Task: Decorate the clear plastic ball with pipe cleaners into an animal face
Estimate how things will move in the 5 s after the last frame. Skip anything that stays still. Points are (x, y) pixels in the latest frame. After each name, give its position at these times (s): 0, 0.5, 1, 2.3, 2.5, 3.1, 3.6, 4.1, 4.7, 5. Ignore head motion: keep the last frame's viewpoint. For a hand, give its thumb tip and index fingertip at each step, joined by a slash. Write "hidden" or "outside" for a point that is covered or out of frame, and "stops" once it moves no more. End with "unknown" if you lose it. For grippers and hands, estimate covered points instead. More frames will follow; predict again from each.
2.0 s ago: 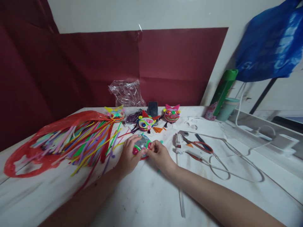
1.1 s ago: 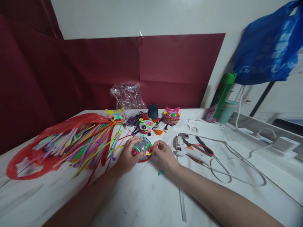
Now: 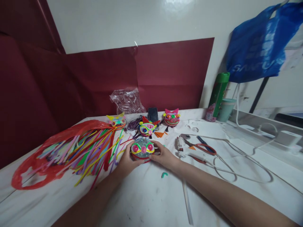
left hand: (144, 159)/(136, 141) (143, 159)/(135, 141) (147, 160)/(138, 142) (148, 160)/(138, 145) (148, 161)/(138, 145) (147, 159)/(137, 144) (148, 162)/(138, 145) (143, 156)/(135, 142) (139, 151)/(135, 144) (141, 153)/(136, 144)
right hand: (149, 157)/(149, 143) (150, 151)/(150, 141) (149, 155)/(145, 152) (149, 155)/(145, 152) (148, 155)/(145, 153) (149, 150)/(148, 142) (146, 154)/(147, 142) (160, 146)/(159, 148) (145, 165)/(146, 144) (144, 166)/(145, 144)

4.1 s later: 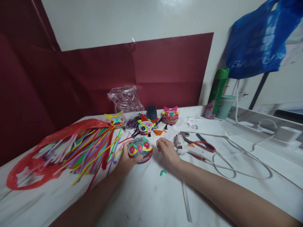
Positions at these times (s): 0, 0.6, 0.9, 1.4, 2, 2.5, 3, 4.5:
left hand: (141, 155)/(133, 141) (138, 149)/(134, 142) (139, 151)/(134, 143) (140, 152)/(135, 143) (138, 151)/(134, 140) (143, 158)/(134, 141) (145, 161)/(136, 142) (146, 160)/(136, 141)
right hand: (158, 144)/(157, 146) (143, 163)/(144, 142) (142, 164)/(144, 143) (143, 164)/(144, 143) (144, 160)/(146, 141) (150, 147)/(148, 141) (152, 144)/(151, 148) (151, 148)/(148, 149)

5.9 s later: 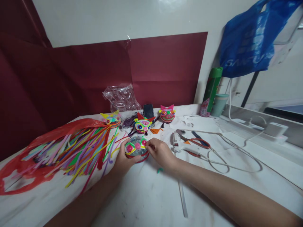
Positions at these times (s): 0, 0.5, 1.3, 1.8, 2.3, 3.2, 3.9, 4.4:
left hand: (140, 155)/(131, 139) (138, 154)/(128, 139) (140, 160)/(133, 139) (140, 155)/(134, 141) (138, 156)/(133, 143) (136, 154)/(129, 141) (123, 143)/(126, 144) (129, 147)/(130, 144)
right hand: (148, 147)/(146, 149) (154, 137)/(154, 138) (144, 165)/(141, 137) (142, 168)/(138, 139) (142, 168)/(138, 141) (142, 165)/(139, 141) (142, 161)/(143, 137) (143, 161)/(143, 137)

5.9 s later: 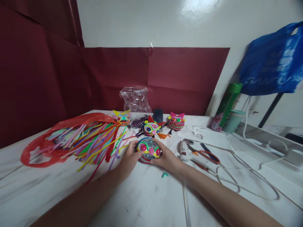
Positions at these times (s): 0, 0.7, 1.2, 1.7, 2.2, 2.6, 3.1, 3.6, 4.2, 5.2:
left hand: (143, 151)/(140, 143) (141, 149)/(141, 141) (146, 151)/(141, 139) (142, 146)/(140, 138) (140, 144)/(141, 145) (149, 155)/(149, 160) (145, 157)/(147, 162) (146, 155)/(145, 160) (149, 155)/(151, 159) (148, 163)/(146, 169)
right hand: (150, 162)/(152, 139) (149, 161)/(152, 138) (150, 158)/(153, 137) (151, 155)/(152, 137) (155, 145)/(158, 146) (149, 157)/(153, 158) (148, 159)/(153, 158) (149, 157)/(152, 158) (151, 157)/(152, 159) (147, 159)/(152, 178)

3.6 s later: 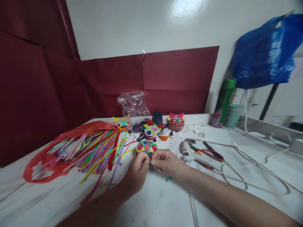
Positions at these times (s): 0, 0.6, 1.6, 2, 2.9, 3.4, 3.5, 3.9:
left hand: (147, 160)/(147, 165) (150, 160)/(153, 164) (150, 168)/(148, 175) (150, 166)/(154, 166) (150, 164)/(153, 169) (134, 146)/(134, 150) (131, 144)/(132, 151) (130, 142)/(130, 142)
right hand: (150, 162)/(153, 163) (152, 162)/(154, 164) (149, 164)/(155, 184) (149, 163)/(156, 182) (148, 166)/(154, 187) (155, 161)/(157, 172) (156, 157)/(157, 167) (171, 177)/(170, 176)

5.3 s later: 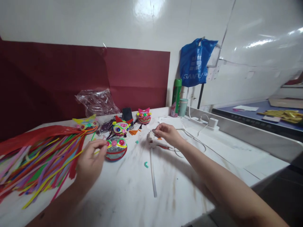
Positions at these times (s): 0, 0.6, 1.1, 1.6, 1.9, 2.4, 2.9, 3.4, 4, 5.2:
clear plastic ball with pipe cleaner face: (116, 149) (116, 149) (116, 149) (116, 149) (116, 151) (119, 158) (118, 158) (118, 157) (116, 157) (113, 159)
orange pipe cleaner triangle: (132, 132) (132, 132) (132, 132) (132, 132) (132, 132) (132, 132) (132, 132) (132, 132) hidden (112, 155)
orange pipe cleaner triangle: (135, 132) (135, 132) (135, 132) (135, 132) (135, 132) (135, 132) (135, 132) (135, 132) hidden (121, 156)
left hand: (105, 147)/(105, 144) (98, 160)/(98, 165) unknown
right hand: (154, 132)/(157, 133) (156, 128)/(157, 134) (156, 132)/(157, 135) (161, 148)/(160, 144) (163, 142)/(157, 138) (138, 173)/(131, 160) (138, 175)/(128, 162) (143, 138)/(139, 138) unknown

